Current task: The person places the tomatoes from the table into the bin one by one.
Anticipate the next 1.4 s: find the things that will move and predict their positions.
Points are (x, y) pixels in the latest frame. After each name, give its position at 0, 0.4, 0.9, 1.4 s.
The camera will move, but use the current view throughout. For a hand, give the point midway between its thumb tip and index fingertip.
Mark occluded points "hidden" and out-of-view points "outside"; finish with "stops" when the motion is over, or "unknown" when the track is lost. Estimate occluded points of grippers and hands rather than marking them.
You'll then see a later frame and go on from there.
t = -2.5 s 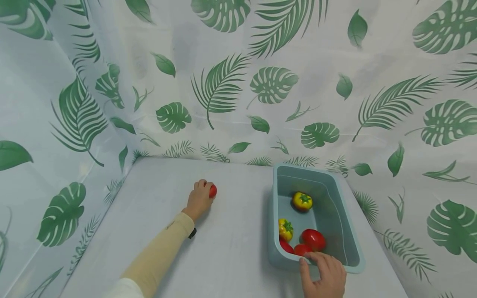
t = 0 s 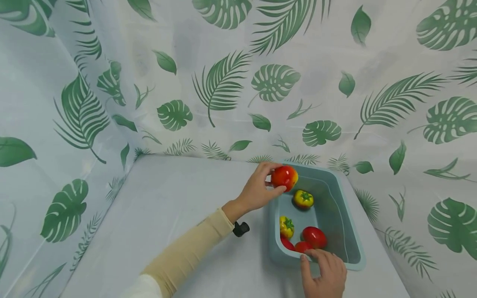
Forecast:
red and yellow tomato: (284, 178) (291, 184) (312, 217) (312, 217)
left hand: (291, 177) (298, 183) (296, 182) (292, 182)

